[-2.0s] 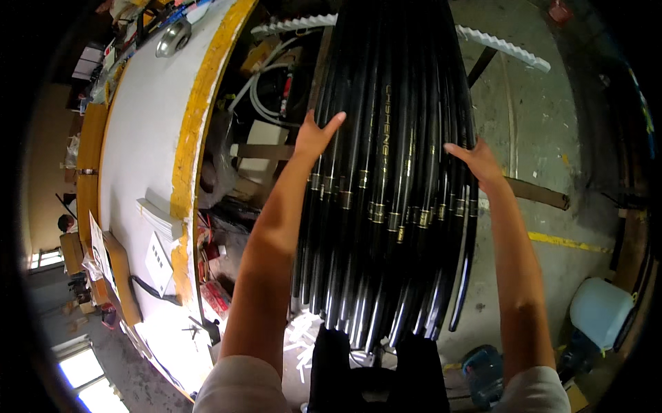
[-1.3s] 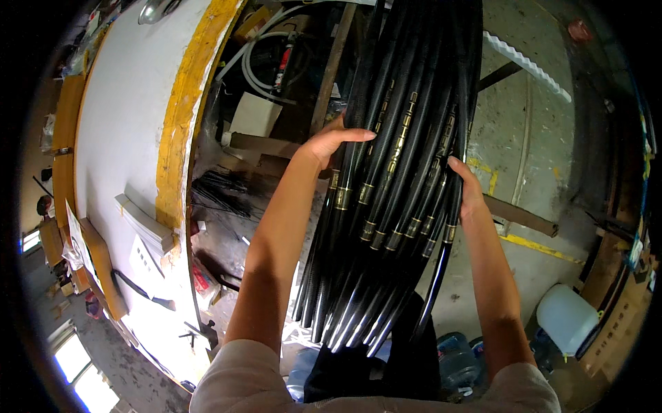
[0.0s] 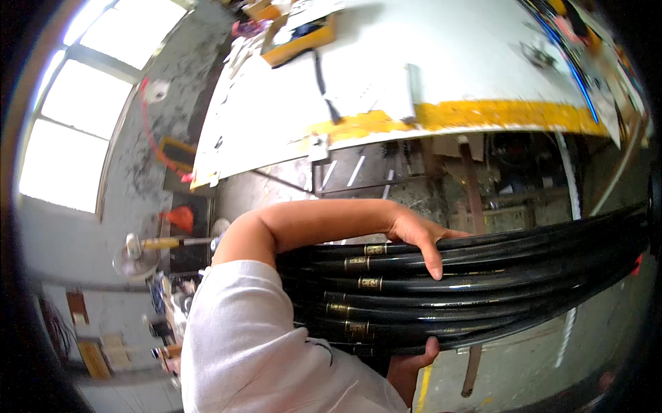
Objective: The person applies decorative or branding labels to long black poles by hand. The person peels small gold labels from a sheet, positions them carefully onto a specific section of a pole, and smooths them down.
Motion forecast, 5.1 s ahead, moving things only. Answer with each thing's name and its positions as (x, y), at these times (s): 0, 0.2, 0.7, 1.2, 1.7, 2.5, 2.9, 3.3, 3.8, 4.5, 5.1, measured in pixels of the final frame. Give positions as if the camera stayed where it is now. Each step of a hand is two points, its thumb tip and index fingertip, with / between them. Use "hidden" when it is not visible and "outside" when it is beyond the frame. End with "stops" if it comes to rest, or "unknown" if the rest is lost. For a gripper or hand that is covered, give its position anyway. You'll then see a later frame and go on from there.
bundle of black poles: (481, 284) (466, 279) (358, 121) (342, 75) (341, 81) (338, 72) stops
left hand: (438, 280)/(473, 249) (392, 282)/(459, 230) (272, 105)/(331, 101) (280, 62)/(313, 63) (282, 64)/(307, 66) (281, 70)/(284, 60) (240, 170)/(240, 160) (260, 210)/(263, 206) (237, 200)/(241, 198) (247, 205)/(250, 206) (272, 234)/(276, 237)
right hand: (433, 339)/(431, 306) (422, 347)/(411, 297) (321, 173)/(332, 165) (295, 108)/(310, 110) (291, 99)/(300, 118) (280, 120)/(275, 138) (257, 137)/(260, 155) (312, 242)/(315, 250) (358, 229)/(366, 229) (347, 241)/(357, 236) (319, 233)/(319, 223)

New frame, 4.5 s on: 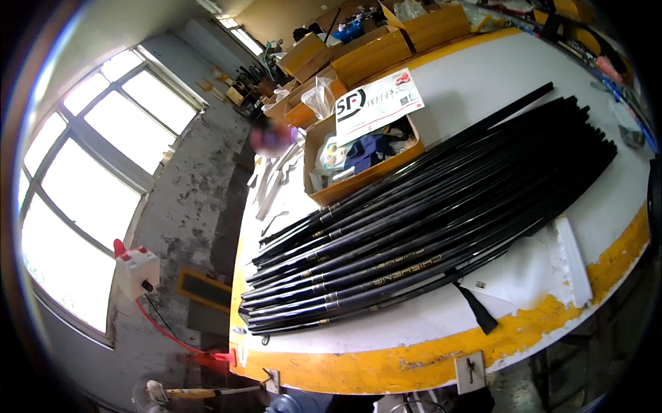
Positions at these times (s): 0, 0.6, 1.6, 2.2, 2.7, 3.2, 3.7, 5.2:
black pole with gold lettering: hidden hidden hidden (377, 311) (398, 368) (399, 366) (404, 367) (486, 353)
left hand: outside outside (309, 378)/(306, 376) (301, 348)/(284, 335) (301, 387)/(292, 376) (301, 383)/(297, 374) (307, 381)/(300, 371) outside
right hand: (437, 393)/(446, 382) (415, 405)/(411, 392) (413, 274)/(400, 267) (406, 312)/(374, 317) (438, 368)/(418, 368) (440, 365)/(421, 364) (448, 366)/(430, 364) (444, 396)/(442, 397)

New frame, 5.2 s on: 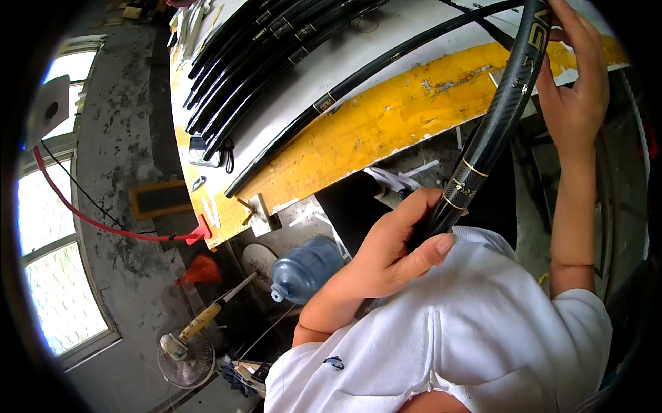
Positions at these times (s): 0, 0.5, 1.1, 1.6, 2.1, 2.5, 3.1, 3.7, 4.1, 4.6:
black pole with gold lettering: (536, 26) (441, 131) (406, 121) (409, 128) (433, 123) (433, 123) (433, 123) (433, 123) (433, 123) (426, 122)
black pole with gold lettering: (414, 43) (414, 43) (414, 43) (414, 43) (415, 49) (388, 32) (374, 23) stops
white sheet of gold labels: outside outside outside outside outside (497, 4) (496, 2) (496, 10) stops
left hand: (452, 239)/(457, 209) (332, 211)/(311, 190) (295, 188)/(284, 170) (303, 190)/(285, 170) (291, 143)/(282, 111) (265, 116)/(257, 105) (302, 104)/(297, 88) (289, 120)/(298, 108) (282, 165)/(281, 155) (299, 190)/(286, 171)
right hand: (542, 37)/outside (533, 69)/(511, 54) (475, 94)/(459, 83) (469, 114)/(458, 91) (519, 32)/(514, 22) (514, 28)/(511, 7) (528, 42)/(515, 20) (535, 37)/(520, 17) (535, 32)/(522, 15) (514, 81)/(499, 63)

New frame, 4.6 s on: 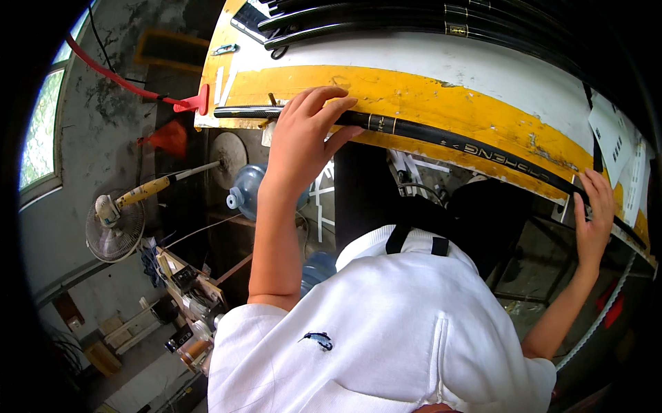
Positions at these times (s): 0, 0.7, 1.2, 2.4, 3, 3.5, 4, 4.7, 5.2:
black pole with gold lettering: (496, 155) (488, 153) (489, 154) (485, 153) (519, 163) (529, 169) (501, 157) (364, 135) (364, 135)
white sheet of gold labels: (610, 136) (610, 136) (610, 136) (610, 136) (610, 136) (610, 136) (610, 136) (612, 147) (555, 183)
left hand: (351, 128)/(352, 100) (354, 126)/(352, 110) (362, 129)/(356, 109) (375, 144)/(357, 107) (346, 130)/(344, 109) (341, 123)/(342, 106) (350, 135)/(347, 111) (428, 183)/(435, 173) (532, 194)/(541, 177)
right hand: (581, 194)/(584, 175) (572, 194)/(573, 178) (572, 195)/(572, 181) (574, 202)/(582, 183) (556, 194)/(567, 183) (557, 193)/(565, 183) (606, 172)/(612, 166) (614, 169)/(617, 161) (541, 254)/(550, 244)

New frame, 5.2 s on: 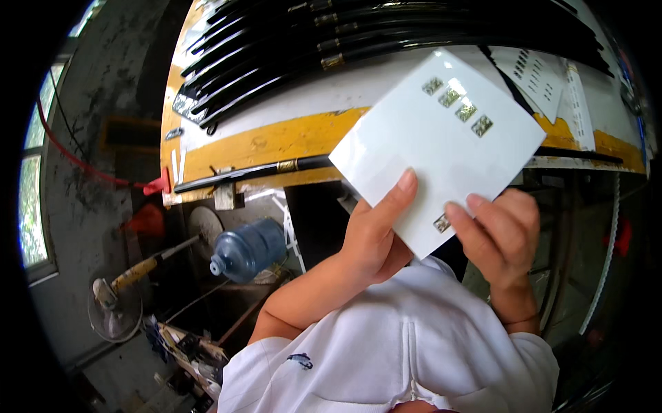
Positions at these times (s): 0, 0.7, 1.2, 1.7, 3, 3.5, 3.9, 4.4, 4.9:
white sheet of gold labels: (437, 150) (375, 146) (378, 157) (380, 144) (365, 172) (363, 195) (371, 198) (365, 193) (367, 191)
gold label on clear film: (432, 86) (364, 63) (335, 87) (338, 84) (425, 198) (416, 224) (414, 226) (414, 221) (416, 240)
left hand: (406, 170)/(433, 152) (350, 195)/(400, 167) (329, 195)/(390, 169) (328, 207)/(386, 171) (324, 216)/(379, 193) (311, 251)/(367, 190) (309, 249)/(372, 193) (306, 248)/(360, 192) (313, 227)/(362, 185)
right hand: (460, 219)/(454, 206) (411, 229)/(419, 203) (429, 223)/(438, 184) (424, 225)/(434, 192) (436, 217)/(447, 165) (434, 216)/(433, 187) (421, 225)/(435, 202) (431, 211)/(432, 196) (436, 229)/(446, 233)

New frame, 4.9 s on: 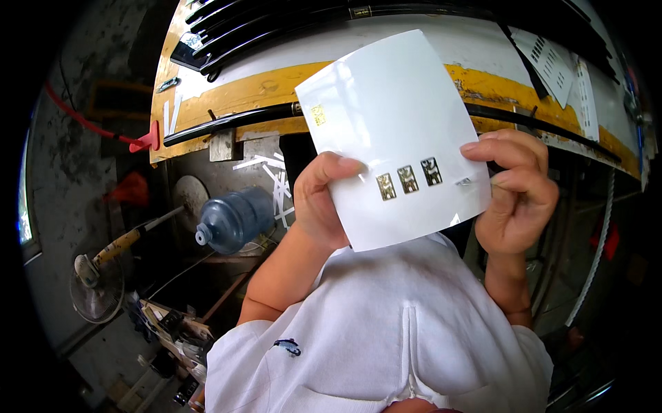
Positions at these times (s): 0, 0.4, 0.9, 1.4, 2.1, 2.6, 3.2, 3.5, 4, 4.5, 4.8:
black pole with gold lettering: (478, 110) (478, 110) (478, 110) (478, 110) (478, 110) (478, 110) (478, 110) (478, 110) (375, 112) (367, 116) (374, 116)
white sheet of gold labels: (393, 139) (360, 100) (441, 56) stops
gold label on clear film: (465, 182) (561, 174) (538, 167) (470, 154) (351, 154) (307, 112) (305, 116) (320, 137) (312, 123) (312, 113) (316, 113)
left hand: (343, 165)/(395, 128) (322, 127)/(357, 108) (430, 21)/outside (453, 158)/(451, 140) (327, 158)/(318, 161) (287, 118)/(278, 124) (292, 127)/(280, 130) (277, 127)/(272, 133) (283, 122)/(274, 135) (293, 122)/(280, 126) (294, 124)/(284, 126)
right hand: (488, 171)/(499, 175) (575, 161)/(569, 147) (533, 167)/(540, 165) (478, 163)/(487, 156) (367, 160)/(377, 148) (329, 121)/(328, 101) (341, 128)/(328, 99) (325, 136)/(343, 102) (334, 133)/(337, 127) (334, 118)/(331, 113) (339, 120)/(332, 114)

